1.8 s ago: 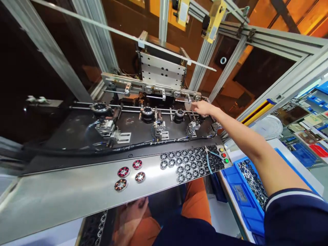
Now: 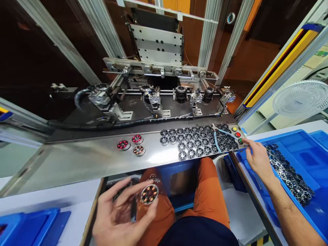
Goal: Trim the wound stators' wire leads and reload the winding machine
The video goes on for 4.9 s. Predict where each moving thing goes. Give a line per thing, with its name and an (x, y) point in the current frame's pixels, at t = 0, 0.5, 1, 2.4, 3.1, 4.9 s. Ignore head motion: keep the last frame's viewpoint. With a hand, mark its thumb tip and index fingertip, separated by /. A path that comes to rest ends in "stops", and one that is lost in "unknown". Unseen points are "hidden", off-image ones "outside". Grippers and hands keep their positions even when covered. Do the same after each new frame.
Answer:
copper-wound stator: (149, 194) (183, 203) (186, 187) (184, 186) (186, 194) (184, 200)
left hand: (153, 195)/(131, 179) (189, 207)/(176, 176) (171, 198)/(170, 197) (191, 189)/(184, 178) (196, 196)/(186, 181) (186, 196)/(185, 192)
right hand: (248, 145)/(241, 139) (180, 208)/(180, 180) (184, 191)/(183, 172) (187, 186)/(191, 186) (186, 194)/(188, 186) (187, 195)/(187, 192)

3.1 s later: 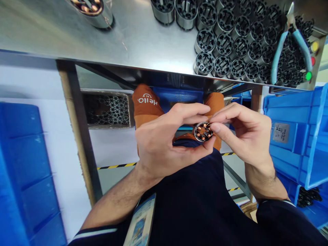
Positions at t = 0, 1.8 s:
copper-wound stator: (203, 131) (198, 137)
left hand: (222, 139)/(213, 114) (203, 134)/(206, 131)
right hand: (206, 133)/(210, 122) (206, 133)/(206, 129)

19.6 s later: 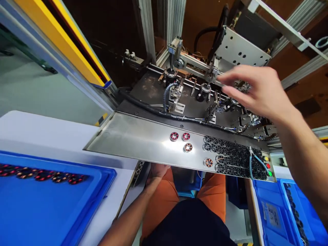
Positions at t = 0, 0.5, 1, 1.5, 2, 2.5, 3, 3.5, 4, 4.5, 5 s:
copper-wound stator: (188, 148) (188, 148) (189, 150) (218, 217) (223, 203) (233, 198) (224, 194) (220, 197) (216, 200) (218, 204) (219, 210)
right hand: (224, 91)/(217, 86) (275, 182)/(269, 171) (273, 179)/(269, 167) (236, 217)/(236, 192) (224, 208)/(223, 194) (235, 201)/(227, 188) (225, 202)/(226, 193) (216, 205)/(222, 193) (223, 201)/(225, 202) (219, 210)/(221, 199) (222, 208)/(224, 204)

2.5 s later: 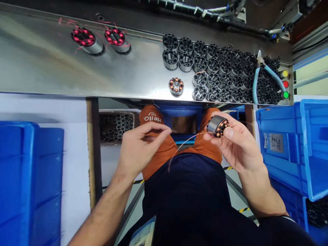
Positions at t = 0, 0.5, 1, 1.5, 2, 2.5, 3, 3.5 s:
copper-wound stator: (218, 126) (205, 124) (200, 130) (195, 135) (196, 139) (199, 145) (193, 144) (198, 148)
left hand: (173, 131)/(173, 130) (197, 128)/(193, 127) (204, 142)/(200, 128) (206, 138)/(204, 126) (209, 142)/(207, 123) (207, 146)/(214, 132) unknown
right hand: (219, 128)/(210, 114) (201, 133)/(208, 123) (190, 140)/(205, 125) (206, 135)/(209, 136) (198, 145)/(202, 132) (203, 142)/(206, 138) (201, 141)/(200, 135) (200, 142)/(201, 140)

